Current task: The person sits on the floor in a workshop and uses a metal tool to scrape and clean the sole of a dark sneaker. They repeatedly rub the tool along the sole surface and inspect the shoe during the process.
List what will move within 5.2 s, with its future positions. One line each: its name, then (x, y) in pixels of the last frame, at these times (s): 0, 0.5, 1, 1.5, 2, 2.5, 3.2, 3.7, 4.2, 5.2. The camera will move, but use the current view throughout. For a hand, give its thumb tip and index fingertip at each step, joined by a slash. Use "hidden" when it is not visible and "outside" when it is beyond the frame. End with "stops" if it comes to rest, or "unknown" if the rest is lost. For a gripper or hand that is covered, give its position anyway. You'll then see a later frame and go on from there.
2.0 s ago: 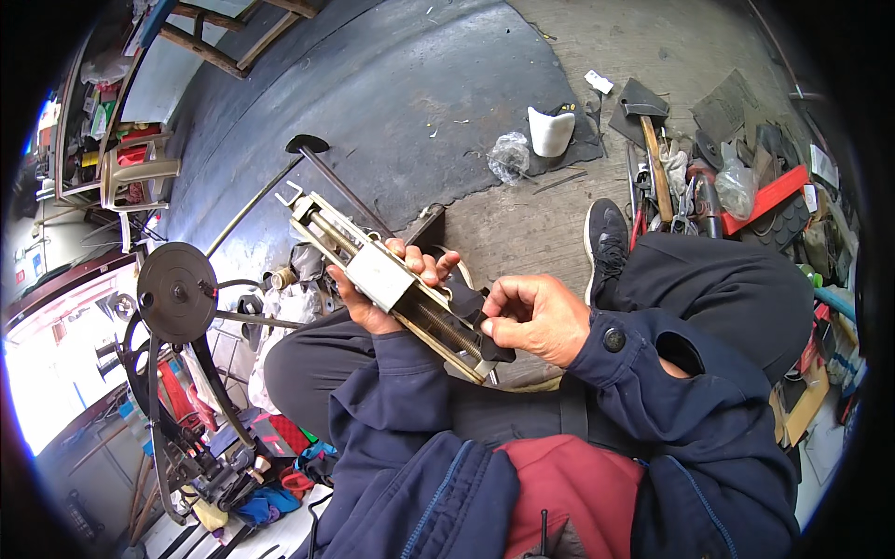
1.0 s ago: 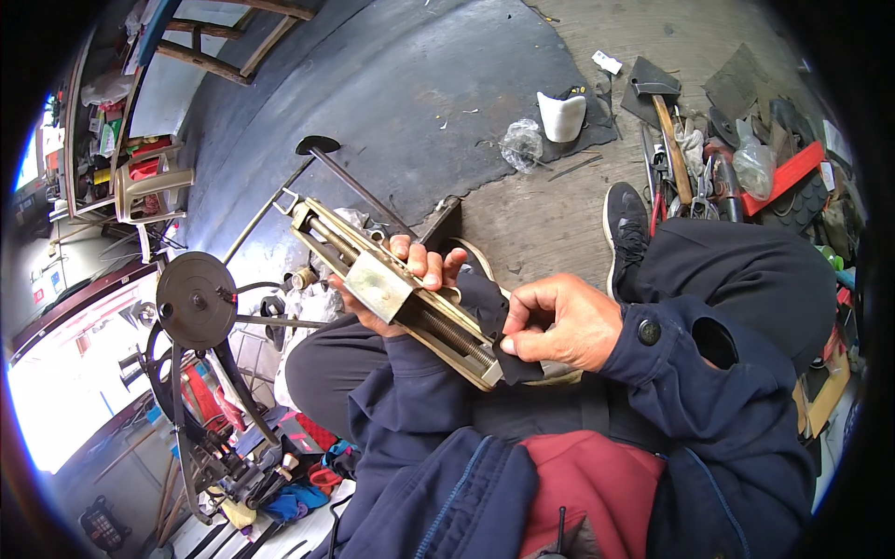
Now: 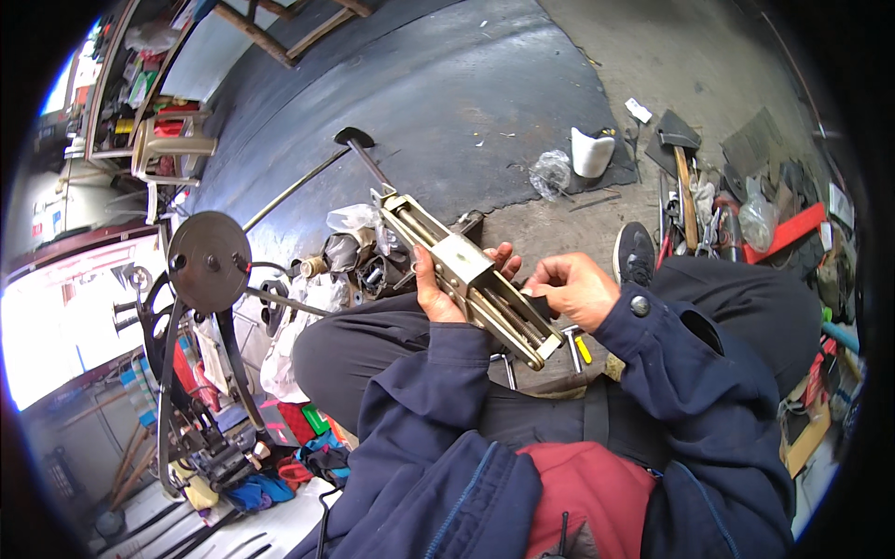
metal scissor jack: (464, 271) (461, 262) (454, 263) (460, 258) (438, 266) (421, 265) (445, 266) (423, 269) (431, 266) (450, 261)
black cloth scrap: (533, 305) (503, 278) (507, 279) (507, 277) (540, 296) (552, 288) (507, 293) (540, 318) (543, 296) (528, 307)
left hand: (407, 251)/(477, 251) (429, 245)/(467, 234) (428, 246)/(460, 241) (433, 244)/(468, 239) (386, 251)/(428, 231) (360, 264)/(423, 239) (380, 256)/(440, 231) (361, 262)/(424, 238) (369, 257)/(441, 237) (394, 245)/(463, 242)
right hand: (525, 293)/(531, 298) (502, 276)/(505, 272) (510, 289)/(514, 282) (505, 281)/(512, 276) (547, 317)/(550, 309) (563, 287)/(567, 285) (505, 280)/(514, 278) (534, 314)/(544, 314) (550, 288)/(552, 294) (526, 296)/(535, 299)

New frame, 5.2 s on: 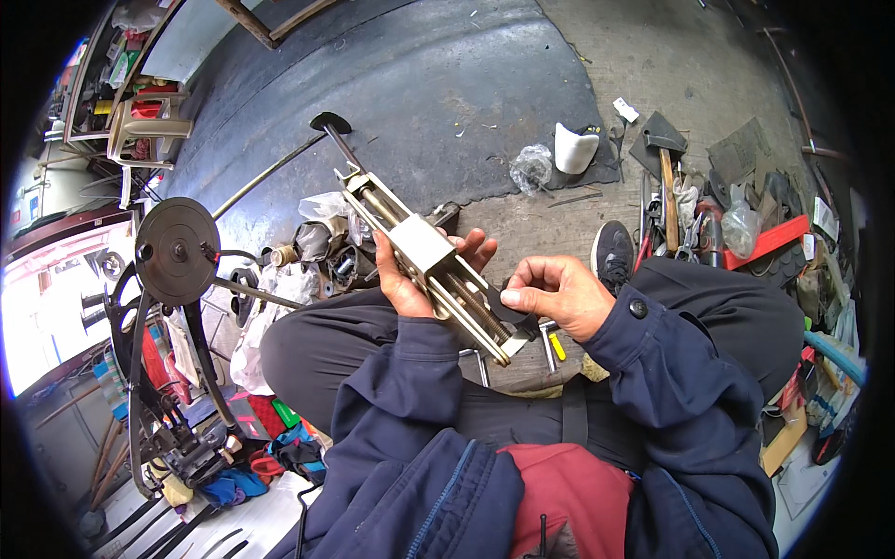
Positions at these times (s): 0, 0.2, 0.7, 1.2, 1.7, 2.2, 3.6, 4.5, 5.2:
metal scissor jack: (425, 256) (429, 256) (431, 254) (453, 257) (416, 253) (398, 254) (439, 248) (447, 255) (457, 249)
black cloth scrap: (506, 306) (501, 303) (512, 302) (496, 283) (529, 314) (516, 313) (502, 268) (496, 276) (508, 277)
left hand: (368, 237)/(440, 236) (371, 236)/(446, 236) (373, 235)/(443, 235) (396, 227)/(451, 223) (355, 240)/(428, 231) (348, 242)/(408, 235) (386, 231)/(436, 215) (403, 234)/(454, 227) (396, 230)/(442, 216)
right hand: (504, 295)/(513, 297) (499, 295)/(509, 296) (506, 303)/(518, 303) (488, 265)/(495, 264) (518, 296)/(525, 297) (510, 294)/(514, 298) (515, 273)/(507, 251) (504, 294)/(507, 286) (496, 280)/(501, 273)

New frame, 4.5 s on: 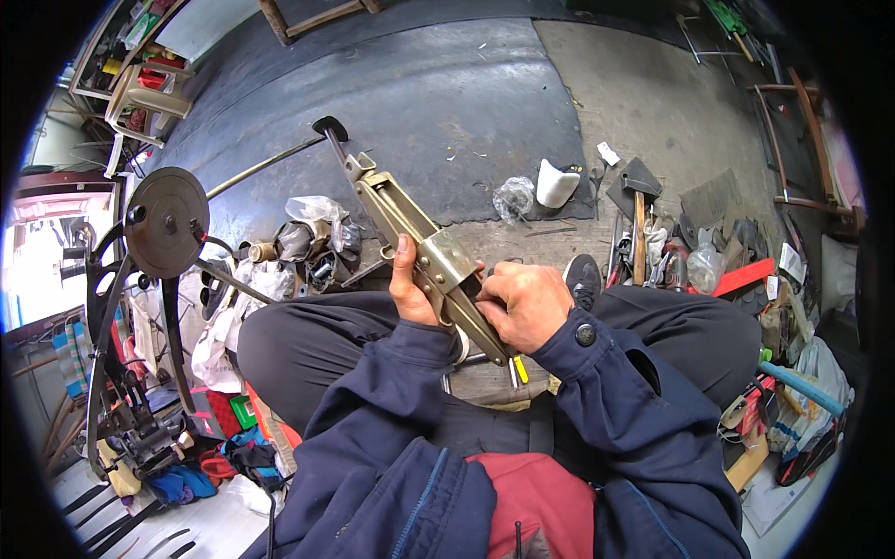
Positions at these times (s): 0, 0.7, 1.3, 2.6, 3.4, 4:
metal scissor jack: (435, 264) (445, 259) (417, 259) (426, 256) stops
black cloth scrap: (478, 288) (491, 289) (513, 313) (544, 268) (497, 297) (493, 282)
left hand: (397, 239)/(443, 240) (392, 234)/(435, 228) (358, 242)/(434, 244) (371, 240)/(439, 243) (384, 237)/(442, 236) (386, 236)/(438, 233)
right hand: (484, 305)/(487, 298) (479, 290)/(484, 285) (519, 301)/(523, 301) (566, 252)/(546, 257) (501, 319)/(505, 308) (485, 312)/(495, 303)

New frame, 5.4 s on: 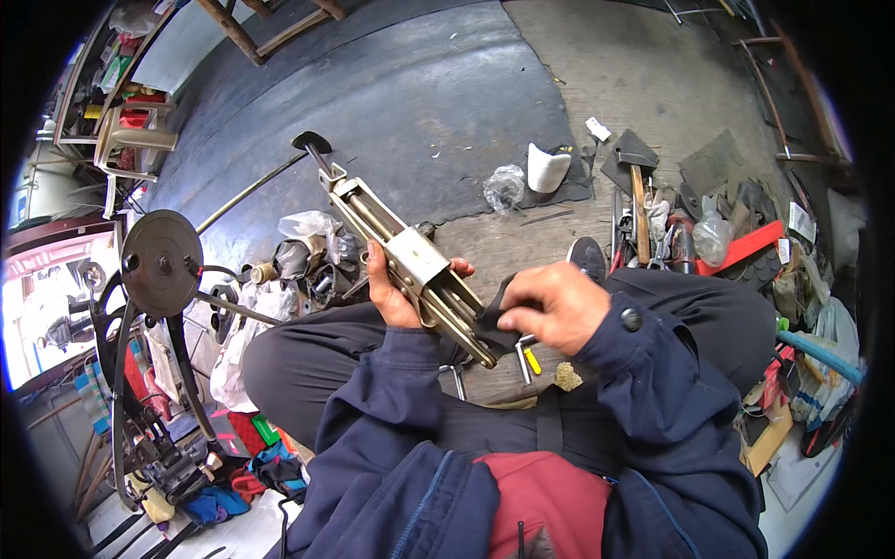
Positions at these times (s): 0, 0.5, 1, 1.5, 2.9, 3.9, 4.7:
metal scissor jack: (415, 264) (420, 265) (417, 253) (391, 271) (501, 257) (448, 248) (485, 272)
black cloth scrap: (499, 320) (463, 284) (507, 270) (479, 275) (537, 233) (528, 230) (587, 230)
left hand: (358, 247)/(425, 245) (377, 245)/(427, 240) (401, 236)/(426, 235) (340, 255)/(402, 245) (502, 263)/(512, 236) (433, 236)/(451, 233) (489, 260)/(487, 261)
right hand: (508, 322)/(507, 308) (469, 300)/(472, 292) (517, 270)/(521, 265) (491, 272)/(496, 266) (523, 236)/(525, 232) (543, 226)/(553, 227) (609, 219)/(573, 201)

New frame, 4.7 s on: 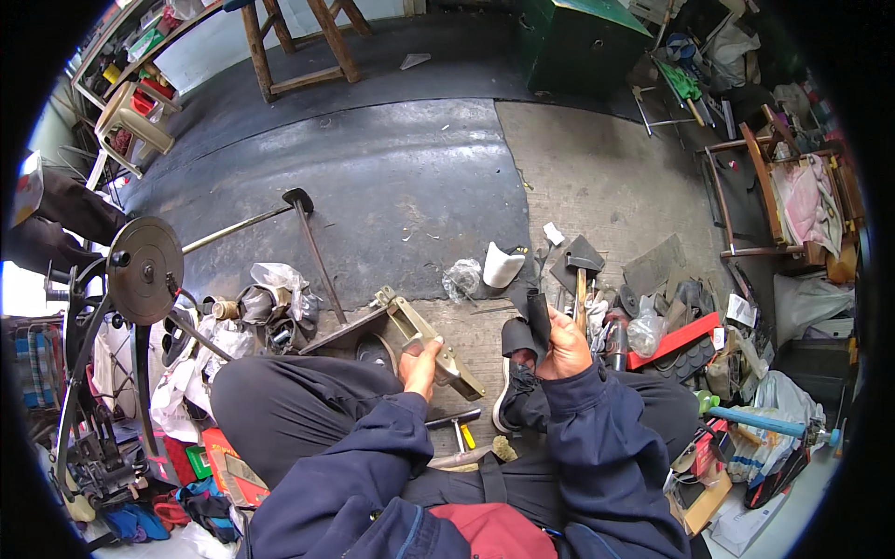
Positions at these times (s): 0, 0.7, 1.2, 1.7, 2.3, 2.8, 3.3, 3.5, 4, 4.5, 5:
metal scissor jack: (434, 351) (436, 354) (437, 356) (452, 344) (439, 329) (446, 328) (442, 335) (450, 332) (471, 337) (470, 345) (475, 346)
black cloth scrap: (531, 324) (530, 325) (551, 311) (583, 305) (561, 312) (528, 296) (499, 302) (508, 303) (499, 299) (478, 294) (486, 305)
left hand: (439, 340)/(436, 341) (444, 349)/(427, 353) (426, 358)/(451, 336) (441, 347)/(457, 333) (456, 341)/(442, 314) (443, 337)/(450, 309) (456, 335)/(461, 332) (471, 346)/(465, 345) (485, 373)/(454, 326) (483, 377)/(447, 331) (484, 379)/(450, 332)
right hand: (551, 316)/(523, 300) (548, 310)/(535, 305) (568, 307)/(557, 299) (602, 301)/(595, 286) (574, 305)/(573, 299) (540, 292)/(538, 286) (510, 294)/(509, 288) (511, 301)/(516, 289) (513, 293)/(516, 285) (478, 297)/(480, 292) (496, 291)/(492, 286)

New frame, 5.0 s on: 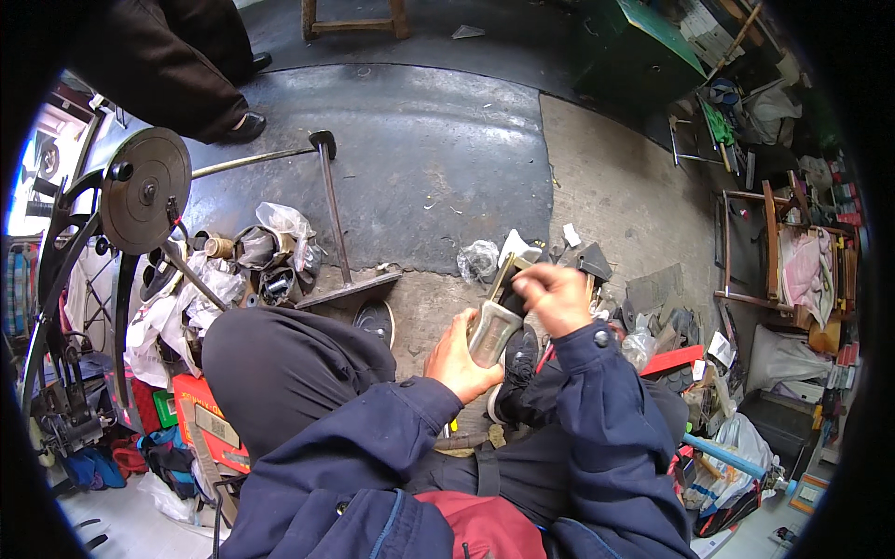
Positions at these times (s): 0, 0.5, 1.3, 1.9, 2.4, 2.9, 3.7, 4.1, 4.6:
metal scissor jack: (492, 331) (488, 331) (460, 326) (468, 323) (469, 321) (447, 299) (561, 249) (559, 254) (556, 264)
black cloth scrap: (513, 292) (500, 279) (574, 273) (575, 306) (567, 284) (567, 284) hidden hidden hidden
left hand: (497, 366)/(468, 312) (496, 364)/(464, 311) (479, 348)/(449, 315) (486, 345)/(458, 321) (482, 346)/(447, 307) (463, 319)/(428, 289) (566, 270)/(540, 238) (559, 273)/(540, 239) (479, 196)/(467, 205)
right hand: (526, 280)/(521, 275) (507, 281)/(507, 275) (594, 271)/(592, 269) (587, 306)/(587, 306) (576, 292)/(579, 288) (660, 291)/(686, 320) (699, 302)/(687, 314) (683, 309)/(685, 309) (677, 301)/(699, 324)

